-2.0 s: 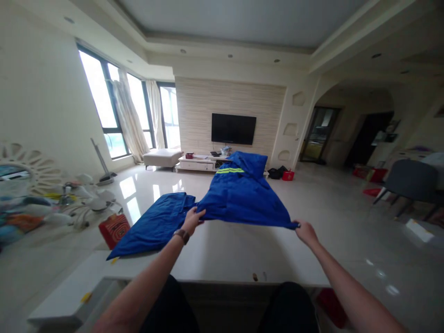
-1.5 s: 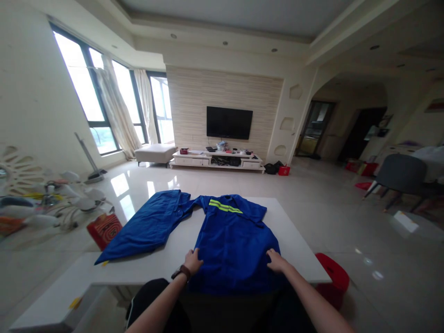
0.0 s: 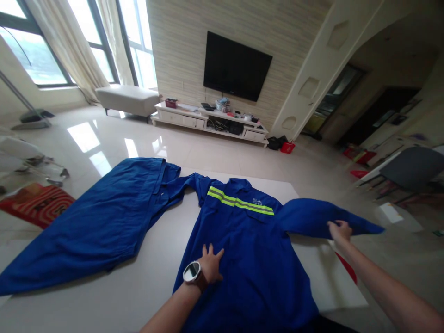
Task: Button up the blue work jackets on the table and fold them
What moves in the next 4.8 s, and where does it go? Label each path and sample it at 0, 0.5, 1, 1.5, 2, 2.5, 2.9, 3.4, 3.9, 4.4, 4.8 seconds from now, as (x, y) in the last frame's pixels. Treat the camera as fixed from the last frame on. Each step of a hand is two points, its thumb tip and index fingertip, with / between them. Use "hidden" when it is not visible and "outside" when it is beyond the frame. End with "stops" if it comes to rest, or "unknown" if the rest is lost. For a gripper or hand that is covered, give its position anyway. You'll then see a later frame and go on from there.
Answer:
blue work jacket with yellow reflective stripes: (243, 240) (243, 230) (246, 212) (249, 216) (251, 219) (251, 216) (249, 220) (247, 221) (247, 215) (248, 213) (251, 213)
left hand: (220, 282)/(223, 250) (214, 257)/(221, 230) (207, 265)/(213, 242) (212, 260)/(218, 249) (211, 249)/(220, 248) (205, 233)/(216, 225) (202, 246)/(211, 243) (206, 268)/(217, 240) (220, 251)/(224, 239) (243, 257)/(243, 275) (241, 244)/(235, 247)

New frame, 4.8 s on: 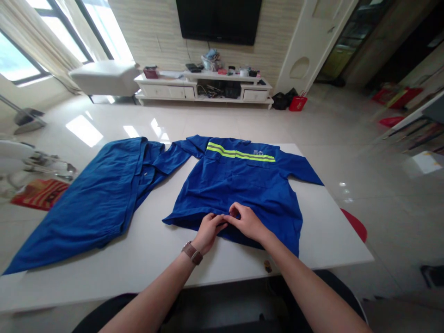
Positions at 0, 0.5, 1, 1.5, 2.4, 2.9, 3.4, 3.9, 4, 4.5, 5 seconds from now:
blue work jacket with yellow reflective stripes: (237, 182) (237, 184) (235, 183) (235, 184) (235, 187) (234, 188) (234, 189) (233, 189) stops
left hand: (227, 215)/(222, 218) (229, 217)/(224, 219) (228, 216)/(225, 219) (231, 216)/(225, 219) (222, 233)/(222, 227) (201, 223)/(195, 215) (219, 234)/(220, 229) (219, 232)/(218, 228) (219, 232)/(218, 228) (217, 232)/(219, 228) (225, 232)/(222, 226)
right hand: (227, 216)/(230, 217) (227, 213)/(227, 218) (226, 209)/(231, 216) (227, 207)/(231, 214) (230, 239)/(228, 243) (224, 237)/(222, 231) (227, 229)/(226, 224) (232, 224)/(229, 223) (228, 228)/(228, 224) (225, 235)/(224, 233) (231, 229)/(223, 227)

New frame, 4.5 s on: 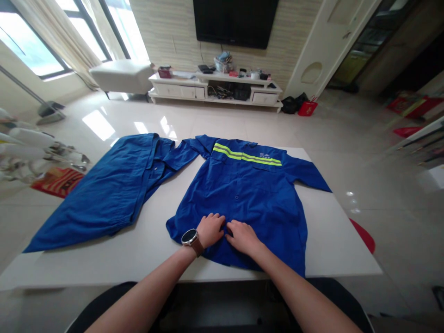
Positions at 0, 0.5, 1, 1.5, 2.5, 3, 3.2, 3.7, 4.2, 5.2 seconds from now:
blue work jacket with yellow reflective stripes: (239, 190) (237, 191) (235, 189) (240, 188) (240, 189) (237, 191) (236, 192) (237, 193) (233, 201) (232, 200)
left hand: (221, 231)/(223, 227) (229, 231)/(226, 225) (225, 223)/(226, 224) (226, 222)/(229, 221) (226, 224)/(228, 227) (227, 225)/(230, 224) (227, 225)/(230, 224) (195, 204)/(194, 199) (182, 216)/(183, 208) (224, 230)/(224, 230)
right hand: (228, 234)/(228, 232) (234, 229)/(227, 226) (231, 226)/(227, 227) (232, 222)/(230, 220) (233, 221)/(229, 218) (236, 218)/(231, 220) (236, 217)/(232, 220) (237, 217)/(234, 219) (228, 237)/(224, 240) (228, 226)/(227, 229)

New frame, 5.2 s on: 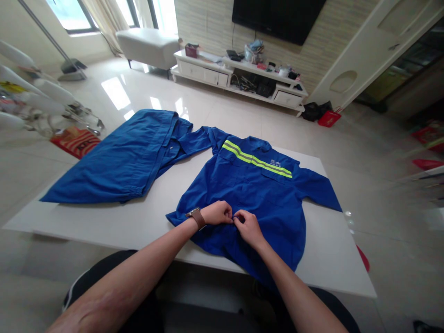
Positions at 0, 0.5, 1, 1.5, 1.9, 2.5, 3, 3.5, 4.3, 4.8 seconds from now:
left hand: (231, 222)/(230, 222) (223, 230)/(223, 231) (222, 223)/(229, 202) (219, 226)/(229, 202) (224, 216)/(228, 204) (228, 210)/(233, 211) (232, 211)/(235, 212) (231, 213)/(233, 214) stops
right hand: (235, 218)/(233, 221) (235, 224)/(233, 226) (232, 229)/(228, 227) (237, 220)/(237, 220) (239, 214)/(235, 215) (234, 214)/(234, 215) (238, 212)/(236, 214) (239, 210)/(238, 212) (240, 209)/(237, 210) (238, 213)/(236, 215)

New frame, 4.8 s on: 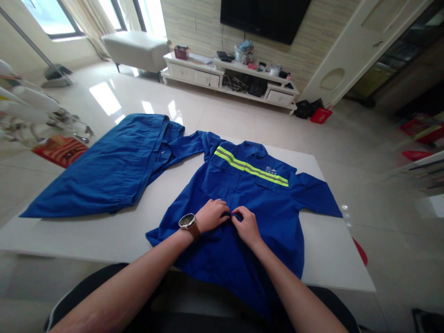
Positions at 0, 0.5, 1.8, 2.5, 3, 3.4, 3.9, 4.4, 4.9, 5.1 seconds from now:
blue work jacket with yellow reflective stripes: (239, 201) (238, 202) (238, 202) (236, 216) (236, 215) (236, 216) (238, 213) (240, 215) stops
left hand: (229, 218)/(228, 216) (229, 217)/(227, 220) (223, 205)/(224, 200) (220, 221)/(216, 225) (225, 219)/(224, 222) (226, 219)/(226, 221) (236, 215)/(232, 212) (236, 210)/(240, 209) (238, 211)/(244, 211) (238, 213)/(244, 212)
right hand: (234, 216)/(231, 218) (235, 215)/(233, 215) (230, 218)/(229, 215) (243, 226)/(239, 224) (236, 222)/(234, 221) (232, 223)/(234, 225) (247, 210)/(245, 211) (245, 209)/(245, 209) (246, 207)/(245, 210) (251, 204)/(251, 205)

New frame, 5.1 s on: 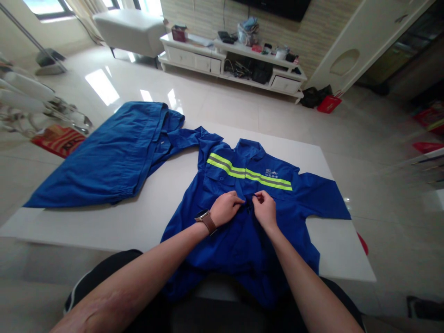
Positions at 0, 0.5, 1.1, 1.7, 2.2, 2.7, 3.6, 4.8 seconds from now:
blue work jacket with yellow reflective stripes: (244, 207) (238, 210) (235, 218) (238, 222) (240, 224) (239, 225) stops
left hand: (240, 204)/(246, 204) (220, 204)/(222, 191) (228, 204)/(225, 208) (235, 206)/(234, 203) (238, 207)/(238, 205) (232, 200)/(238, 198) (235, 202)/(241, 203) (233, 202)/(238, 203)
right hand: (253, 196)/(253, 197) (241, 215)/(238, 216) (238, 208)/(236, 202) (247, 203)/(245, 199) (244, 203)/(244, 204) (241, 200)/(241, 199) stops

